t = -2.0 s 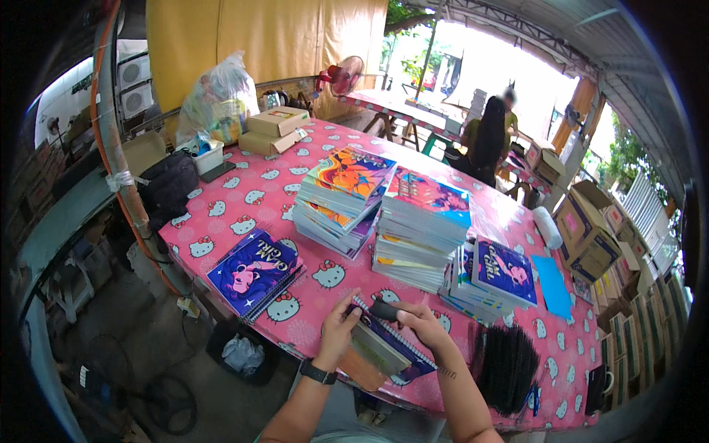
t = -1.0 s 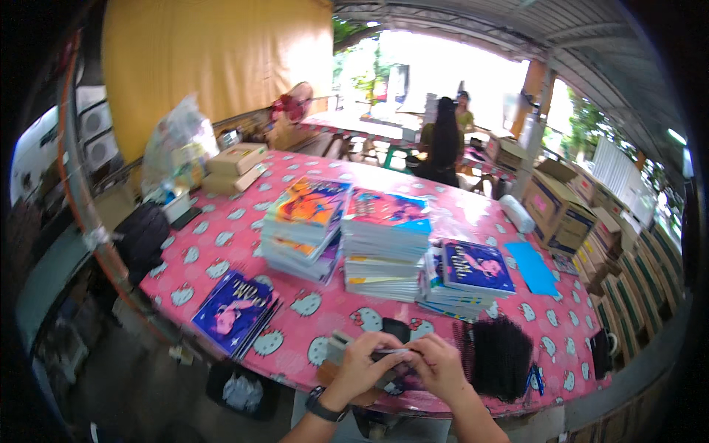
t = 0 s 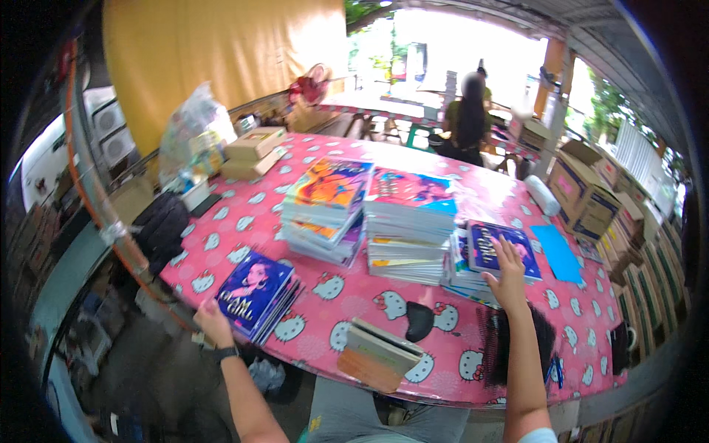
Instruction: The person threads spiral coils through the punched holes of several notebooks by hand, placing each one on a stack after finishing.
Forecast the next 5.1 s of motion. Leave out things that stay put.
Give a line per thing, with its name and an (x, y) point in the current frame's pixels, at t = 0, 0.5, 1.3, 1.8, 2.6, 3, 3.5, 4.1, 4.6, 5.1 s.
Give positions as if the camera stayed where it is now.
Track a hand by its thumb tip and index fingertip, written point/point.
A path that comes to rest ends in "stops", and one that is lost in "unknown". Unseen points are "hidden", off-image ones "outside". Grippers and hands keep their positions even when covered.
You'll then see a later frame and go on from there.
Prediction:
purple Glam Girl notebook: (502, 250) (448, 300) (383, 325) (388, 341) (384, 340) (388, 344) (392, 338) (391, 333) (394, 336) (388, 338)
black spiral coil: hidden hidden hidden hidden (488, 324) (491, 335) (478, 359) (470, 365) (470, 375) (458, 380)
left hand: (211, 300)/(201, 301) (375, 322)/(393, 311) (343, 321)/(345, 303) (349, 312)/(348, 304) (353, 310)/(351, 300) (347, 306)/(349, 298) (436, 372)/(434, 340) (429, 364)/(435, 354) (427, 365)/(429, 357) (431, 371)/(433, 360)
right hand: (489, 273)/(492, 253) (448, 329)/(439, 308) (426, 371)/(429, 356) (439, 341)/(439, 331) (473, 332)/(483, 332) (490, 323)/(493, 325) (466, 354)/(460, 337) (453, 365)/(446, 353) (453, 371)/(443, 359) (442, 348)/(440, 331)

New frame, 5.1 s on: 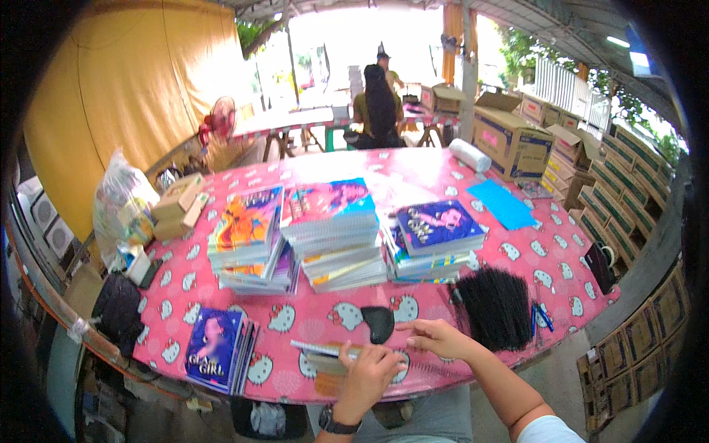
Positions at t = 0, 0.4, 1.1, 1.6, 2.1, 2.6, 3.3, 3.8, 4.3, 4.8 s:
purple Glam Girl notebook: (343, 354) (348, 349) (344, 348) (345, 350) (347, 351) (348, 348) (344, 349) (353, 348) stops
black rubber pad: (378, 322) (376, 319) (447, 352) (429, 339) (401, 345) (392, 340) (370, 341) (359, 334) (348, 327) (339, 327)
black spiral coil: (434, 368) hidden hidden (441, 360) (419, 366) (408, 364) (402, 363) (394, 356) (387, 347) (377, 346)
left hand: (404, 368)/(401, 358) (404, 367)/(402, 355) (401, 356)/(399, 349) (398, 358)/(391, 348) (381, 361)/(370, 338) (374, 359)/(354, 331) (336, 345)/(289, 317) (321, 337)/(302, 318) (322, 333)/(305, 315) (316, 334)/(307, 318)
right hand: (407, 342)/(400, 327) (378, 345)/(362, 320) (479, 341)/(447, 338) (461, 330)/(423, 328) (404, 346)/(399, 339) (398, 339)/(395, 338) (378, 336)/(371, 334) (368, 330)/(366, 323) (356, 322)/(357, 316) (349, 325)/(346, 321)

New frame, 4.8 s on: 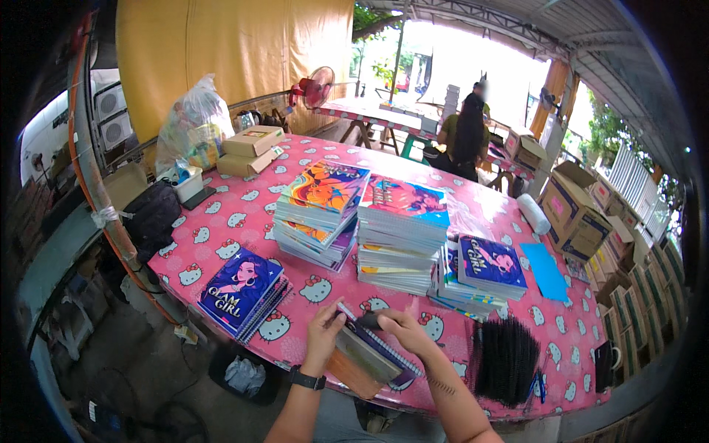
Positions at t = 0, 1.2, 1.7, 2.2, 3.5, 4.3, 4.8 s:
purple Glam Girl notebook: (377, 343) (398, 357) (402, 361) (390, 356) (231, 289) (245, 288) (245, 288)
purple Glam Girl notebook with blue back: (492, 262) (492, 262) (492, 262) (492, 262) (492, 262) (463, 291) (417, 340)
black rubber pad: (371, 320) (410, 324) stops
black spiral coil: (397, 351) (390, 342) (390, 352) (380, 345) hidden (264, 305) (264, 305)
left hand: (345, 318)/(341, 300) (393, 346)/(394, 333) (392, 353)/(388, 341) (390, 348)/(388, 335) (286, 295)/(261, 265) (359, 311)/(379, 307) (374, 346)/(380, 332)
right hand: (382, 321)/(377, 317) (397, 355)/(409, 330) (394, 357)/(405, 342) (390, 356)/(400, 341) (446, 349)/(451, 330) (459, 318)/(455, 307) (441, 343)/(443, 332)

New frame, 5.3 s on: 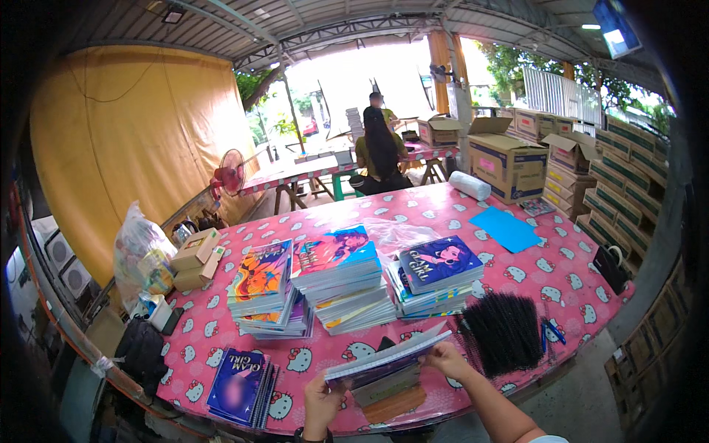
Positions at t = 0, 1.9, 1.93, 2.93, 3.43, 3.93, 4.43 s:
purple Glam Girl notebook with blue back: (387, 359) (367, 373) (366, 373) (364, 377) (364, 380) (366, 385) (365, 375)
black spiral coil: hidden (437, 355) (437, 356) (439, 378) (442, 388) (441, 400) (437, 384)
left hand: (346, 383)/(343, 372) (424, 375)/(407, 357) (424, 373)/(409, 357) (404, 387)/(405, 382) (402, 394)/(402, 391) (399, 400)/(400, 397) (417, 387)/(415, 378)
right hand: (417, 360)/(416, 354) (434, 356)/(427, 353) (434, 358)/(428, 354) (429, 386)/(422, 380) (428, 394)/(424, 392) (427, 406)/(416, 400) (428, 378)/(420, 363)

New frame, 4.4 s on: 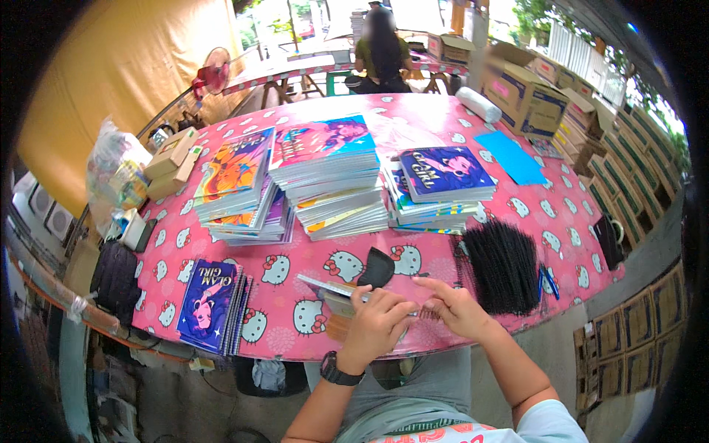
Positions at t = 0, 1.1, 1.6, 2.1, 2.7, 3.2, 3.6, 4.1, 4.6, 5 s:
purple Glam Girl notebook with blue back: (354, 296) (350, 335) (354, 342) (362, 300) (368, 302) (371, 299) (376, 297) (374, 296) (371, 335) (376, 353)
pink and blue Glam Girl notebook: (321, 141) (321, 141) (321, 141) (321, 141) (321, 141) (319, 138) (343, 93) (339, 70) (318, 140) (318, 140)
black rubber pad: (377, 268) (441, 272) (439, 275) (422, 297) (426, 275) stops
black spiral coil: (435, 316) (433, 379) (436, 386) (449, 317) (447, 325) (447, 314) (447, 306) (438, 347) (424, 395) (423, 422)
left hand: (413, 317)/(413, 306) (360, 348)/(361, 351) (365, 356)/(370, 359) (395, 313)/(383, 295) (419, 325)/(418, 310) (420, 315)/(421, 305) (424, 310)/(425, 299) (423, 307)/(421, 298) (391, 354)/(395, 351) (365, 368)/(377, 357)
right hand: (426, 307)/(418, 287) (445, 281)/(436, 267) (443, 284)/(435, 270) (443, 296)/(417, 293) (450, 201)/(444, 184) (363, 162)/(355, 134) (384, 93)/(387, 91) (386, 74)/(383, 70) (366, 203)/(355, 180) (421, 326)/(396, 307)

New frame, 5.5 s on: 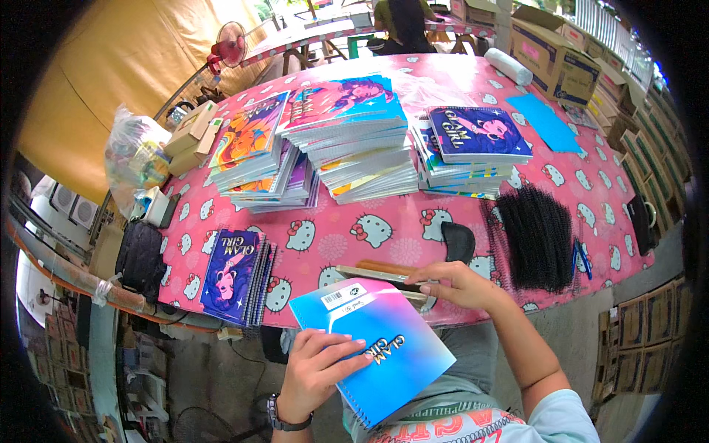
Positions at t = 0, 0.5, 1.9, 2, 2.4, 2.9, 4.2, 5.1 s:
purple Glam Girl notebook with blue back: (372, 349) (380, 279) (385, 277) (385, 275) (390, 275) (401, 275) (407, 274) (414, 300)
black rubber pad: (458, 241) (456, 244) (440, 251) (453, 269) (424, 247) (422, 241) (375, 238) (393, 261)
black spiral coil: (427, 434) (461, 274) (463, 283) (467, 289) (451, 282) (442, 273) (415, 263) (407, 279)
left hand: (353, 368)/(368, 356) (393, 282)/(400, 268) (421, 287)/(406, 252) (424, 288)/(408, 248) (383, 278)/(318, 250) (375, 267)/(334, 247) (368, 264)/(339, 243) (407, 279)/(402, 269)
right hand: (423, 289)/(408, 281) (462, 264)/(457, 222) (444, 255)/(446, 251) (458, 267)/(442, 266) (441, 251)/(431, 247) (429, 245)/(422, 244) (388, 241)/(381, 233) (408, 284)/(416, 270)

